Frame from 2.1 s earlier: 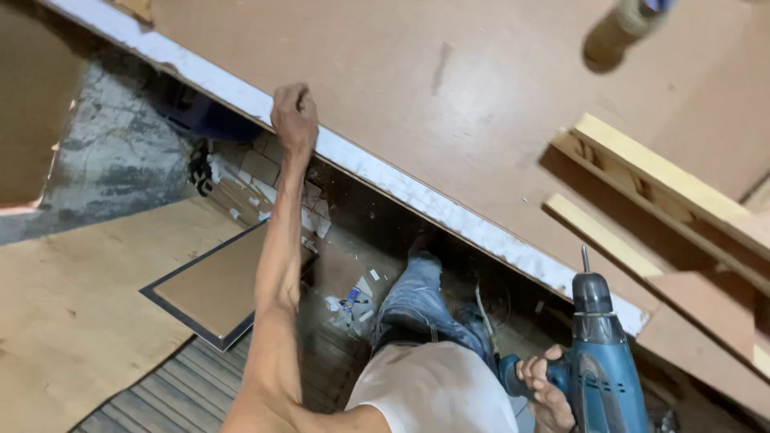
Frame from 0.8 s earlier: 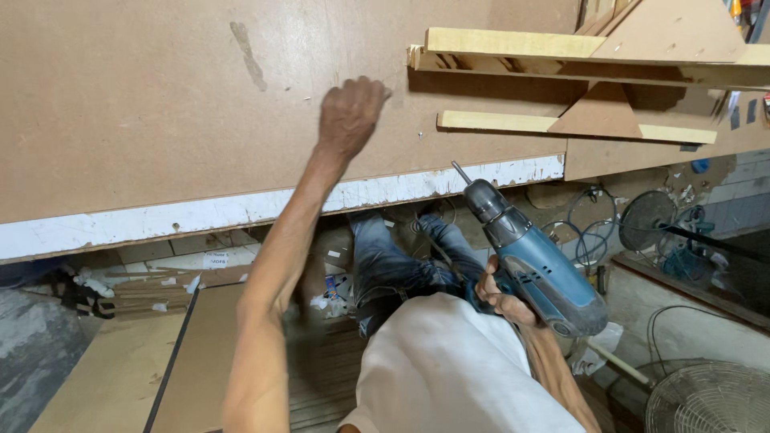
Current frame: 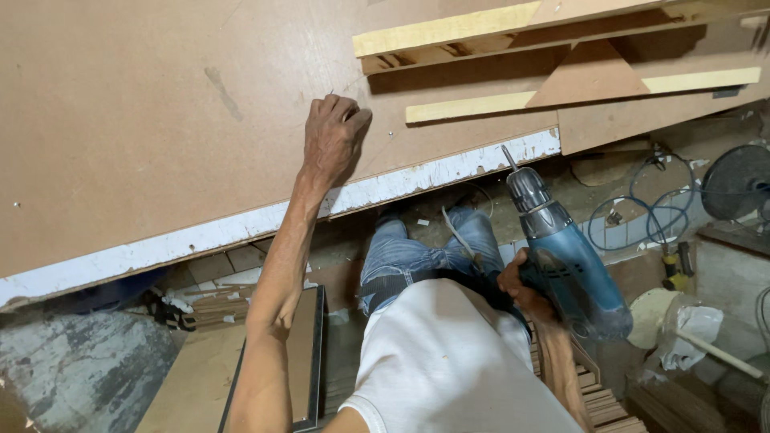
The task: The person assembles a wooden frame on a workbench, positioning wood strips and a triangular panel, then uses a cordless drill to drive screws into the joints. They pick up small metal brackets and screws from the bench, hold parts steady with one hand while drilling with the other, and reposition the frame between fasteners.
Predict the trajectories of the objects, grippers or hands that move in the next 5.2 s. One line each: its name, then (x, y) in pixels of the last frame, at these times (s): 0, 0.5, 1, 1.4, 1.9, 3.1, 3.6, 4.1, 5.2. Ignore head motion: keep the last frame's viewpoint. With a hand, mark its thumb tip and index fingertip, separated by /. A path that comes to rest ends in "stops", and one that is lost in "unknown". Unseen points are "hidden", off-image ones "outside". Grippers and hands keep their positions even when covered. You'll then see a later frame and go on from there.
blue cordless drill: (563, 256) (537, 283) (618, 292) (703, 285) (685, 271) (603, 218) (590, 206) (604, 206) (613, 210)
small silver screw: hidden hidden (583, 157) (655, 167) (666, 151) (613, 108) (610, 95) (619, 97) (609, 113)
left hand: (363, 121)/(365, 114) (409, 138)/(412, 130) (582, 156)/(583, 151) (658, 159)/(655, 163) (669, 144)/(665, 148) (646, 135)/(682, 71) (635, 127)/(680, 69) (638, 127)/(692, 73) (658, 120)/(700, 80)
right hand: (537, 262)/(521, 266) (543, 284)/(508, 271) (621, 303)/(590, 286) (713, 296)/(676, 289) (689, 277)/(688, 277) (598, 218)/(593, 201) (589, 217)/(587, 192) (596, 209)/(606, 193) (590, 222)/(591, 202)

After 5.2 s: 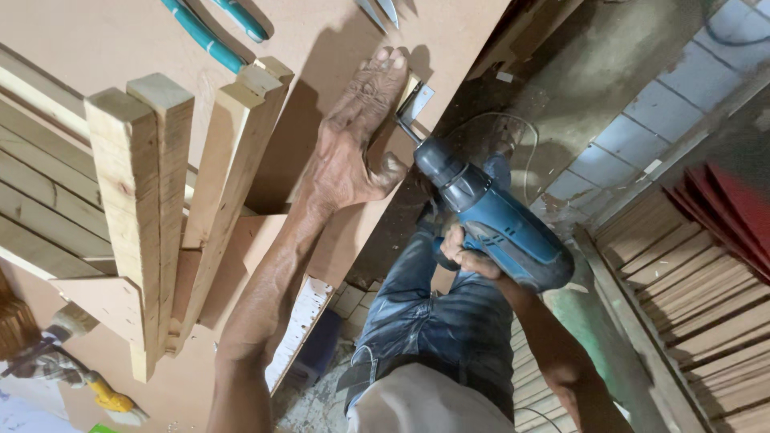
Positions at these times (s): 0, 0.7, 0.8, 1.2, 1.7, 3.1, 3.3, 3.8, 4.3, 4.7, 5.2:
blue cordless drill: (496, 219) (690, 242) (710, 240) (720, 253) (583, 262) (446, 403) (432, 428) (447, 430) (439, 416) (436, 403) outside
small metal hinge: hidden hidden hidden hidden hidden hidden (257, 325) (254, 314) (253, 311) (257, 301) (246, 321)
left hand: (400, 151)/(395, 63) outside outside outside (256, 322)/(242, 309) (265, 309)/(263, 300) (271, 302)/(264, 298) (263, 287)/(256, 290) (262, 276)/(230, 283) (270, 270)/(231, 272) (267, 286)/(260, 284)
right hand: (461, 269)/(451, 241) (625, 286)/(623, 246) (641, 283)/(638, 243) (652, 299)/(650, 255) (550, 312)/(537, 274) (425, 415)/(423, 389) outside/(409, 410) outside/(420, 407) (421, 430)/(416, 401) (422, 420)/(414, 392) outside/(379, 431)

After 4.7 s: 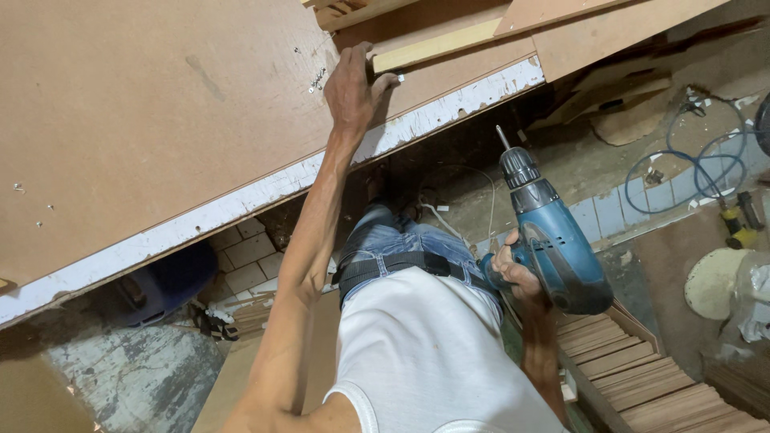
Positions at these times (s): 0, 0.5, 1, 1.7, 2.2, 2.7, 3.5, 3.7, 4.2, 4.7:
blue cordless drill: (553, 239) (547, 235) (533, 247) (506, 246) (506, 252) (507, 254) (532, 258) (532, 256) (533, 255) (521, 256)
small silver screw: hidden hidden (388, 113) (414, 143) (422, 149) (425, 143) (462, 139) (461, 138) (460, 138) (455, 141)
left hand: (396, 78)/(368, 45) (367, 94)/(365, 86) (383, 115)/(384, 107) (408, 134)/(415, 134) (415, 142)/(422, 142) (382, 105)/(382, 77) (381, 85)/(390, 53) (385, 82)/(387, 50) (387, 75)/(382, 47) (390, 80)/(390, 55)
right hand: (508, 267)/(514, 238) (502, 262)/(509, 232) (500, 269)/(492, 246) (501, 244)/(494, 246) (493, 246)/(507, 250) (519, 260)/(475, 256) (485, 289)/(490, 255) (485, 288)/(489, 254) (485, 283)/(491, 252) (476, 288)/(481, 256)

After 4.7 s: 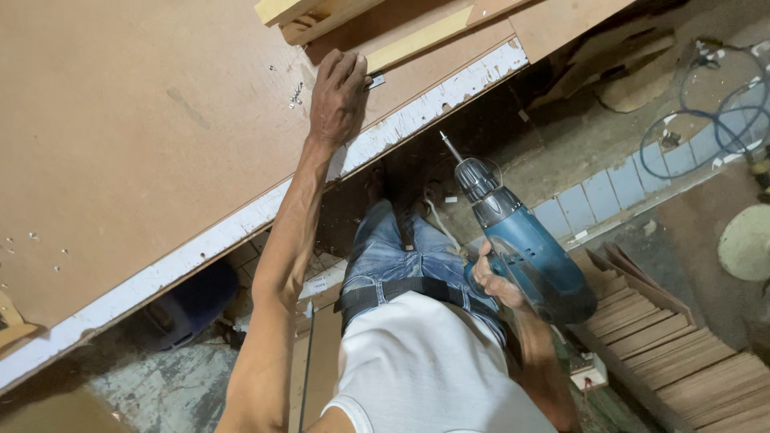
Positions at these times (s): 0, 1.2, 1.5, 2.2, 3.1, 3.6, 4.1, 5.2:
blue cordless drill: (525, 244) (467, 237) (440, 213) (399, 204) (399, 195) (403, 193) (409, 195) (470, 266)
small silver screw: (443, 135) (421, 131) (393, 109) (351, 98) (360, 95) (363, 97) (369, 98) hidden
left hand: (370, 82)/(365, 58) (370, 93)/(363, 68) (366, 93)/(361, 65) (353, 97)/(345, 68) (353, 98)/(348, 69) (354, 100)/(350, 71) (361, 99)/(357, 71) (316, 91)/(314, 84)
right hand: (482, 282)/(484, 249) (425, 262)/(429, 228) (404, 239)/(406, 212) (378, 225)/(379, 197) (365, 208)/(370, 198) (397, 183)/(406, 191) (395, 199)/(396, 200) (466, 286)/(445, 267)

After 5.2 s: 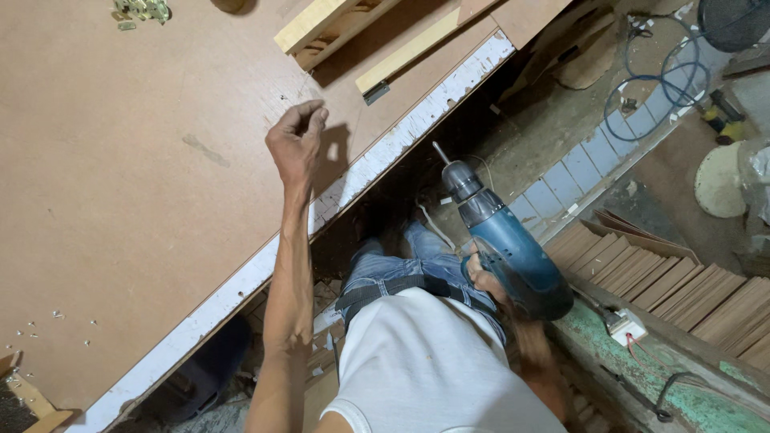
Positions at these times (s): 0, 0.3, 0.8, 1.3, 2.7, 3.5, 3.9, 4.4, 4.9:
blue cordless drill: (505, 243) (491, 253) (488, 254) (484, 252) (422, 203) (410, 201) (408, 203) (407, 207) (406, 211)
small silver screw: hidden (367, 154) (380, 170) (380, 171) (365, 121) (354, 117) (350, 117) (350, 124) (350, 128)
left hand: (324, 113)/(321, 106) (364, 152)/(370, 151) (372, 165)/(379, 164) (375, 165)/(381, 165) (362, 132)/(353, 97) (355, 127)/(352, 101) (356, 127)/(352, 100) (332, 122)/(353, 102) (347, 119)/(357, 103)
right hand: (507, 263)/(481, 250) (504, 267)/(473, 267) (500, 266)/(470, 284) (500, 259)/(467, 271) (397, 233)/(394, 209) (384, 227)/(383, 205) (382, 225)/(381, 204) (381, 228)/(382, 208) (381, 233)/(381, 214)

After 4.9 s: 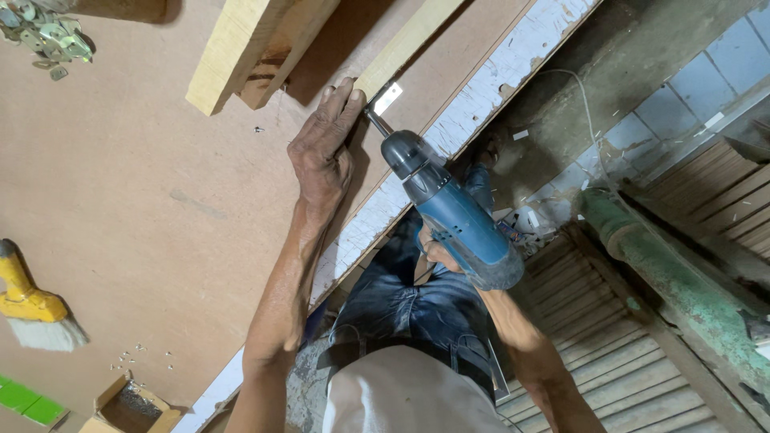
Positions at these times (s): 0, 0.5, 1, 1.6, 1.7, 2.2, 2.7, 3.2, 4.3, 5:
blue cordless drill: (455, 214) (456, 201) (540, 197) (753, 56) outside outside outside outside (746, 153) outside
stack of wooden T-frames: (253, 51) (253, 51) (253, 51) outside outside outside hidden hidden hidden outside
left hand: (355, 115)/(362, 94) (369, 108)/(366, 84) (371, 85)/(367, 47) outside outside outside outside unknown
right hand: (423, 247)/(423, 219) (433, 245)/(432, 219) (507, 246)/(506, 220) (697, 134)/(696, 105) (716, 115)/(717, 86) (708, 104)/(713, 45) (718, 102)/(729, 40) (711, 142)/(717, 132) (728, 193)/(741, 166) outside

